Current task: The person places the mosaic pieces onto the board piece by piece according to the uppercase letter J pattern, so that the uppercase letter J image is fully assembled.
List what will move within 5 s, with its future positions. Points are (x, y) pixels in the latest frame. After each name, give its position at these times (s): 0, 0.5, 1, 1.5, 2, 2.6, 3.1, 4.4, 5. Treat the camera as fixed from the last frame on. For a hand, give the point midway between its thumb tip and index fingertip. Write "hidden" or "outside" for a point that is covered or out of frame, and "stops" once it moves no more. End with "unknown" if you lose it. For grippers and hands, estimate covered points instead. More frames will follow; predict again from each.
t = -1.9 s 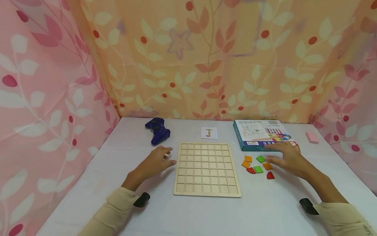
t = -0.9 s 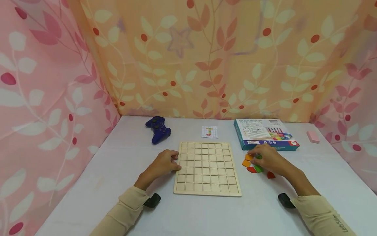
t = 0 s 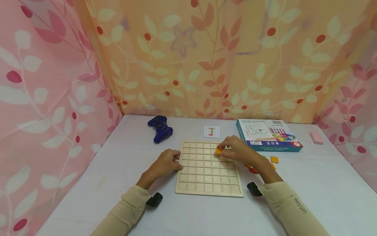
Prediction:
orange square tile: (219, 151) (204, 150) (200, 150) stops
orange square tile: (249, 163) (249, 163) (249, 163) (249, 163) (249, 163) (249, 163) (249, 163) (246, 162) (227, 153)
right hand: (218, 152) (203, 151) (200, 152) (199, 152) (206, 151) (231, 156) (244, 162) (245, 165) (226, 155)

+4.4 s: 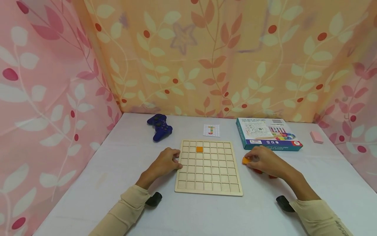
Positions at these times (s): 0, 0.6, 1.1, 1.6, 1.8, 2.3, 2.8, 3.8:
orange square tile: (246, 161) (226, 152) (216, 150) stops
right hand: (245, 164) (226, 154) (216, 150) (214, 150) (213, 151) (216, 150) (234, 153) (260, 161)

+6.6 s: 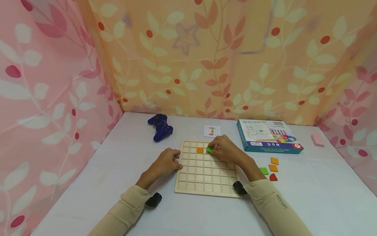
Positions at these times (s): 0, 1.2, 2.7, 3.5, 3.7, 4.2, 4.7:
orange square tile: (274, 161) (274, 161) (274, 160) (275, 161) (274, 159) (259, 156) (238, 156)
right hand: (209, 150) (213, 151) (274, 160) (275, 163) (274, 162) (258, 159) (237, 158)

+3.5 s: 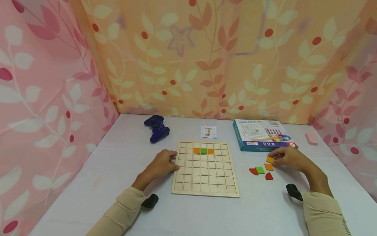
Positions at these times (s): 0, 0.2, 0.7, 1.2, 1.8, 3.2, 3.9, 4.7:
orange square tile: (270, 160) (270, 158) (255, 155) (234, 156) (217, 156) (204, 157) stops
right hand: (271, 162) (270, 161) (254, 158) (233, 157) (215, 157) (203, 158) (231, 156) (256, 169)

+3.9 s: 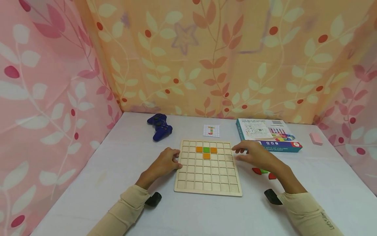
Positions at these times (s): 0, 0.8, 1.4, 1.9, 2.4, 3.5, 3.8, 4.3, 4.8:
green square tile: (264, 171) (264, 171) (263, 170) (260, 166) (241, 160) (208, 161) stops
right hand: (233, 155) (259, 169) (263, 173) (259, 170) (240, 161) (207, 163) (205, 164) (206, 165) (222, 162)

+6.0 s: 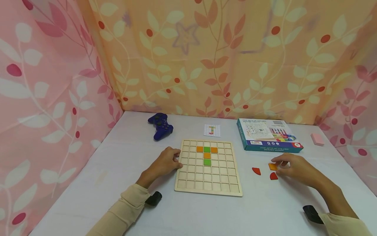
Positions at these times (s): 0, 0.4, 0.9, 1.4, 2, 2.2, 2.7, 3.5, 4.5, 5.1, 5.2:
orange square tile: (273, 167) (273, 166) (274, 167) (257, 165) (231, 165) (225, 166) (213, 168) (208, 169) stops
right hand: (274, 169) (273, 169) (273, 169) (256, 167) (229, 167) (223, 169) (211, 170) (206, 172) (233, 170) (255, 173) (256, 173)

